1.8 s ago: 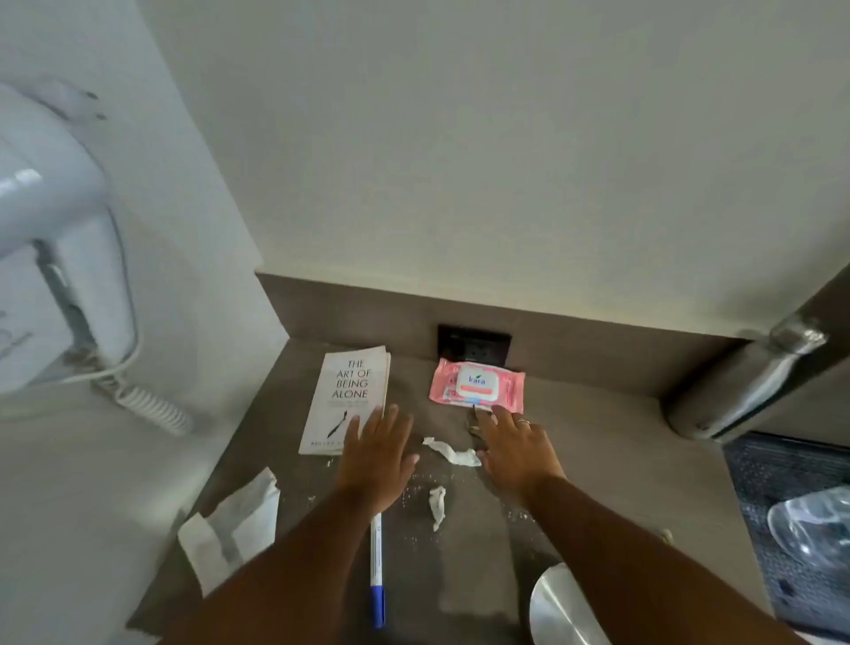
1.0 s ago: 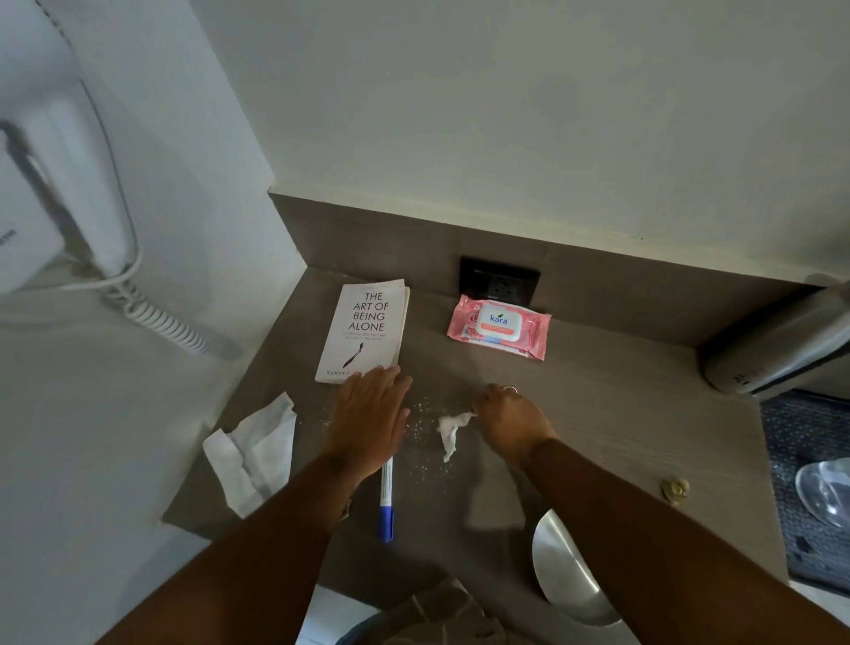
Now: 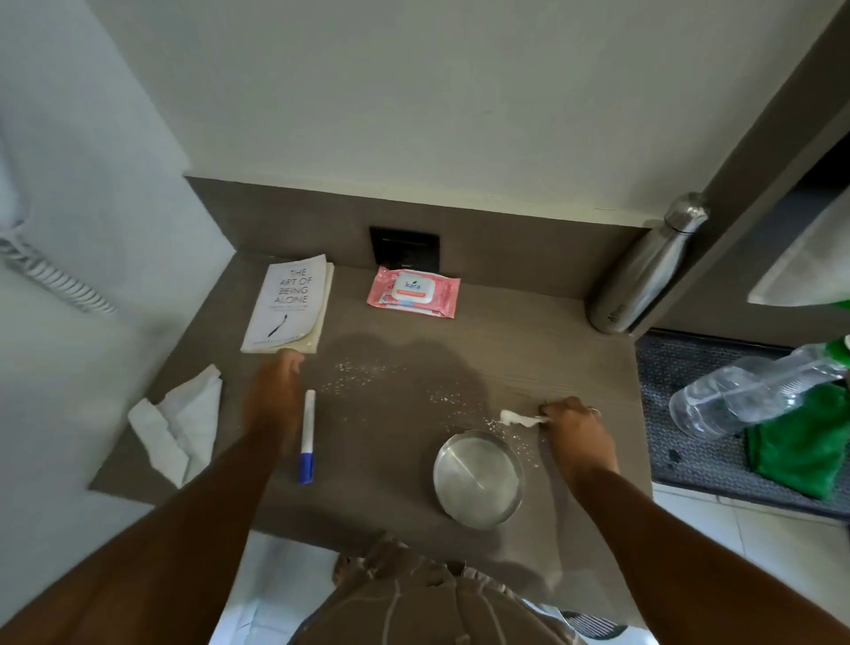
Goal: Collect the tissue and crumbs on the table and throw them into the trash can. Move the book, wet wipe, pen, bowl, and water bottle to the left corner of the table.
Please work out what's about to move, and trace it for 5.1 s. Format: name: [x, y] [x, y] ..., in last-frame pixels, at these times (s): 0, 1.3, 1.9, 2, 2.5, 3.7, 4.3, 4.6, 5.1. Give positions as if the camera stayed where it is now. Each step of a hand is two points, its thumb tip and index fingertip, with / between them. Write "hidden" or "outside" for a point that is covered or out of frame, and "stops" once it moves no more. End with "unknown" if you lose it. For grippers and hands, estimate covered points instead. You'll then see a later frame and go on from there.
large white tissue: [179, 426] [184, 424] [328, 434] [433, 454] outside [623, 577] hidden hidden hidden
twisted white tissue scrap: [521, 419] [231, 504] [360, 453] [460, 471] outside hidden hidden hidden hidden
left hand: [297, 365]/[301, 366] [161, 435]/[152, 441] [325, 418]/[333, 428] [420, 438]/[430, 450] [787, 623]/[790, 631] [615, 615]/[611, 586] [558, 606]/[562, 584] [385, 419]/[391, 397] [311, 335]/[299, 305]
right hand: [555, 423]/[543, 419] [262, 456]/[245, 460] [390, 440]/[384, 440] [461, 466]/[459, 465] outside outside/[628, 598] outside/[575, 604] [475, 488]/[462, 451] [421, 318]/[436, 310]

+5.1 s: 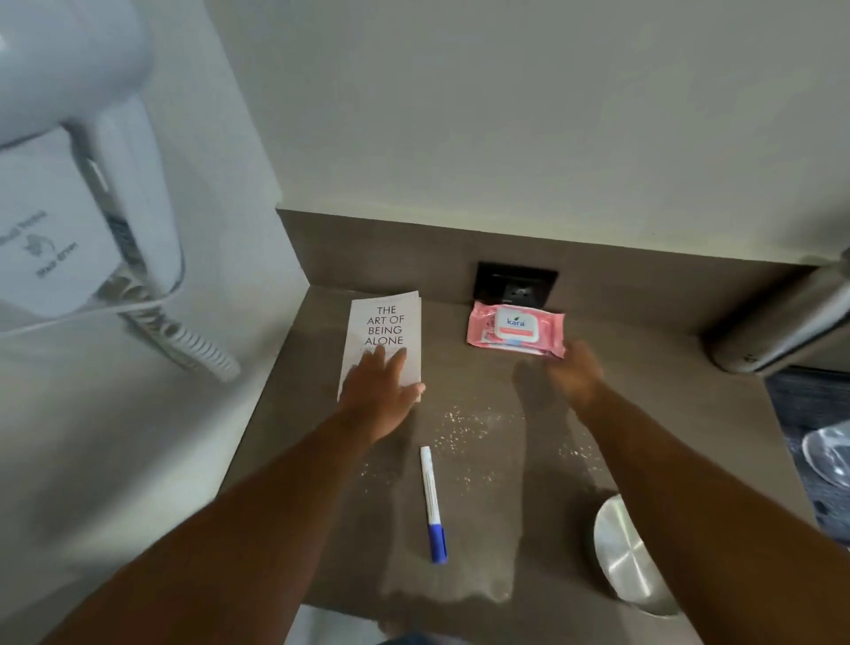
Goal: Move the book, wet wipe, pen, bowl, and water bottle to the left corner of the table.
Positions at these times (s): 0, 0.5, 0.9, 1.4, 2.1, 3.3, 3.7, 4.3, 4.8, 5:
white paperback book: [382, 340] [338, 331] [323, 335] [335, 359] stops
pink wet wipes pack: [515, 328] [446, 325] [374, 301] [342, 303] stops
white pen with blue cap: [432, 504] [432, 504] [432, 504] [432, 504] [434, 515] [329, 360] [326, 291] [309, 313] [304, 327] [304, 327]
round steel bowl: [637, 556] [637, 556] hidden hidden [641, 540] [313, 340] stops
left hand: [420, 383]/[400, 348] [370, 377]/[349, 335] [350, 377]/[318, 332] [354, 372]/[304, 339] [444, 475]/[423, 476] [288, 376]/[301, 377] [293, 311]/[289, 322] [296, 322]/[291, 317] [571, 365]/[556, 325] [618, 373]/[600, 331]
right hand: [539, 361]/[549, 351] [484, 334]/[484, 339] [412, 313]/[401, 315] [389, 310]/[392, 315] [584, 537]/[615, 527] [334, 311]/[339, 335] [330, 277]/[335, 283] [366, 277]/[361, 272] [696, 307]/[703, 291] [834, 304]/outside

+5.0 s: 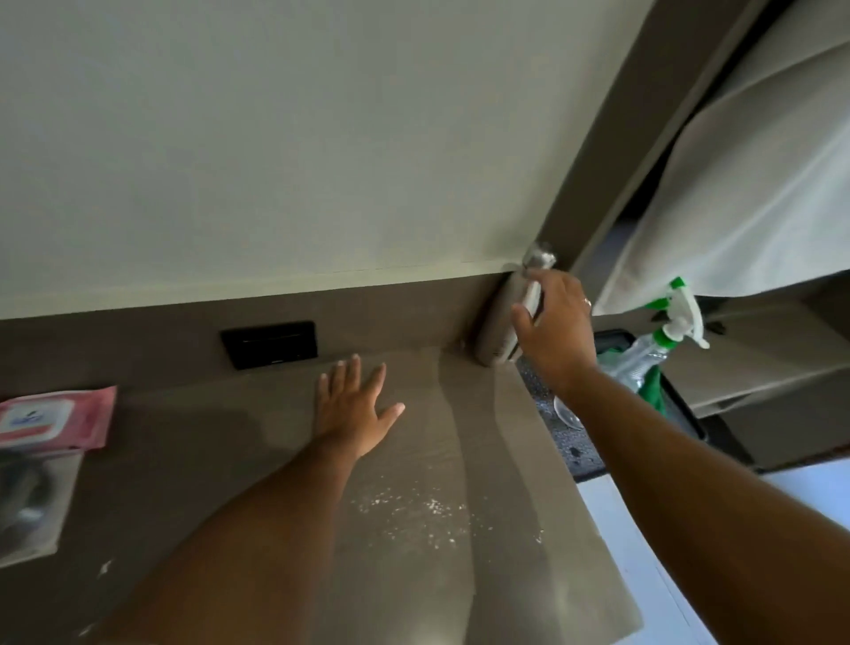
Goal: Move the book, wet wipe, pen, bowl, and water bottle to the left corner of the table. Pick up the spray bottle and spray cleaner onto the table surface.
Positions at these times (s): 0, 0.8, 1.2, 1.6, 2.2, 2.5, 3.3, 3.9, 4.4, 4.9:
steel water bottle: [509, 314] [435, 327] [152, 402] [72, 387] [86, 360] [108, 369] stops
clear spray bottle: [637, 359] [637, 359] [637, 359] [637, 359] [637, 359] [637, 359] [637, 359] [619, 368] [724, 502] outside
left hand: [400, 402]/[378, 364] [364, 413]/[337, 374] [57, 614]/outside outside outside outside [478, 430]/[450, 386] [486, 413]/[460, 375] [492, 425]/[460, 386] [236, 633]/[166, 590]
right hand: [517, 307]/[527, 274] [418, 300]/[427, 251] [112, 360]/[108, 292] [10, 345]/outside [30, 361]/[50, 266] [89, 409]/[118, 325] [590, 423]/[625, 398] [637, 334]/[664, 299] [710, 431]/[709, 409] [512, 599]/[526, 593]

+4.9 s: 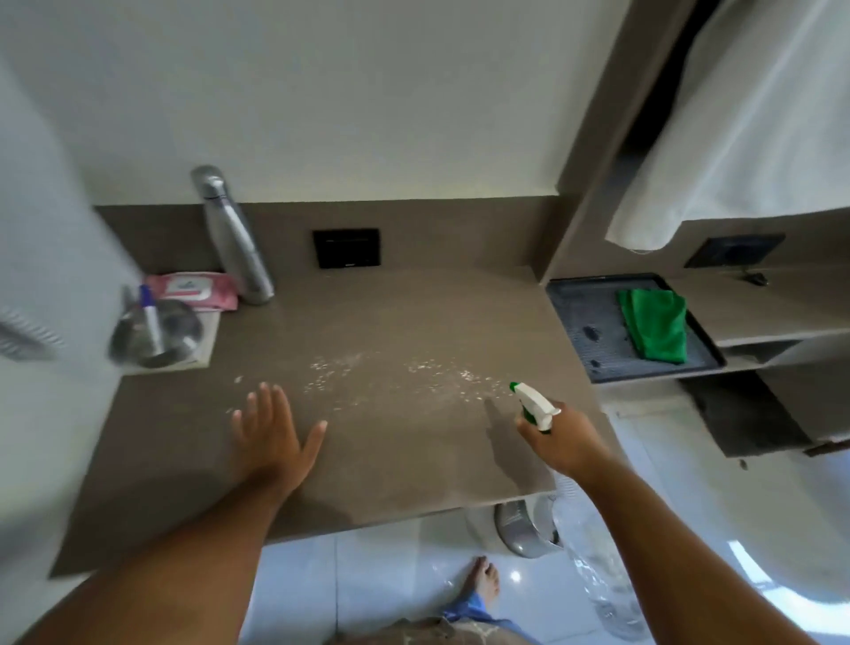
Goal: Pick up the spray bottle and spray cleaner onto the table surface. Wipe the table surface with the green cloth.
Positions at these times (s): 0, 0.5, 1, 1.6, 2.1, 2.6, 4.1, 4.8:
clear spray bottle: [584, 519] [423, 508] [518, 442] [647, 302] [638, 289] [631, 305] stops
green cloth: [655, 323] [655, 323] [655, 323] [655, 323] [655, 323] [661, 319] [474, 342] [463, 445]
left hand: [319, 423]/[273, 397] [212, 467]/[151, 455] [210, 463]/[150, 451] [472, 329]/[438, 301] [530, 308]/[504, 283] [531, 309]/[503, 283] [411, 311]/[394, 291] [415, 310]/[396, 291]
right hand: [517, 417]/[528, 418] [284, 443]/[299, 432] [438, 326]/[464, 330] [652, 224]/[664, 249] [649, 237]/[662, 246] [657, 339]/[675, 353] [451, 353]/[451, 325] [464, 457]/[450, 424]

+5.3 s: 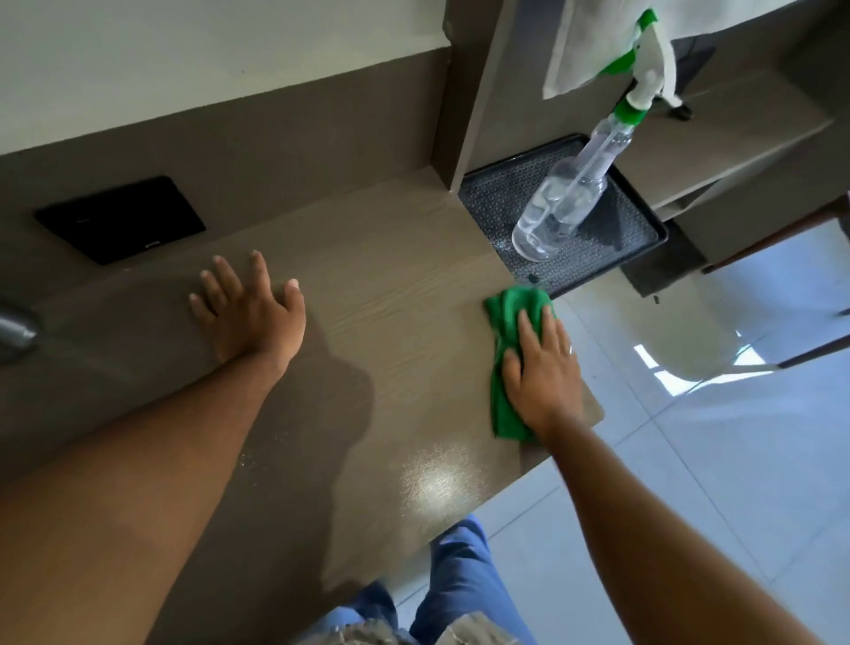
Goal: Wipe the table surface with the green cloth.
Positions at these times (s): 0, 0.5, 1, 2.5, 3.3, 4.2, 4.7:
green cloth: [522, 359] [413, 241] [456, 398] [348, 508] [291, 364] [185, 383] [60, 632]
left hand: [291, 287]/[253, 260] [288, 288]/[251, 262] [285, 293]/[252, 267] outside outside outside outside
right hand: [510, 364]/[524, 325] [394, 244]/[391, 208] [453, 413]/[415, 374] [344, 532]/[317, 479] [274, 362]/[262, 316] [132, 427]/[124, 368] [153, 489]/[130, 437]

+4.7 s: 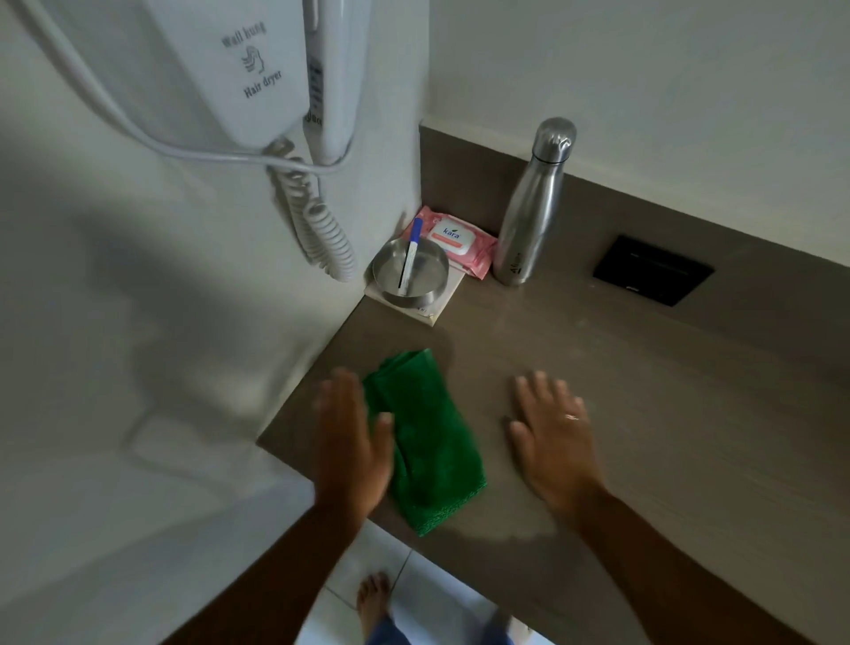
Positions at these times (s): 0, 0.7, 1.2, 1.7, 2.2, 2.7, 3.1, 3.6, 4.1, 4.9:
green cloth: [425, 436] [374, 383] [377, 386] [491, 381] [326, 430] [402, 465] [418, 503] [521, 398] [637, 481] [745, 392]
left hand: [389, 411]/[352, 377] [421, 386]/[408, 346] [427, 375]/[395, 336] [533, 387]/[524, 346] [358, 416]/[342, 384] [417, 468]/[401, 417] [452, 549]/[456, 482] [572, 420]/[563, 372] [515, 391]/[512, 351] [485, 379]/[483, 339]
right hand: [513, 420]/[524, 379] [535, 442]/[561, 398] [537, 440]/[561, 398] [553, 438]/[575, 398] [543, 442]/[566, 398] [553, 437]/[563, 400] [549, 438]/[561, 399] [757, 526]/[772, 483] [617, 449]/[661, 430] [757, 396]/[777, 384]

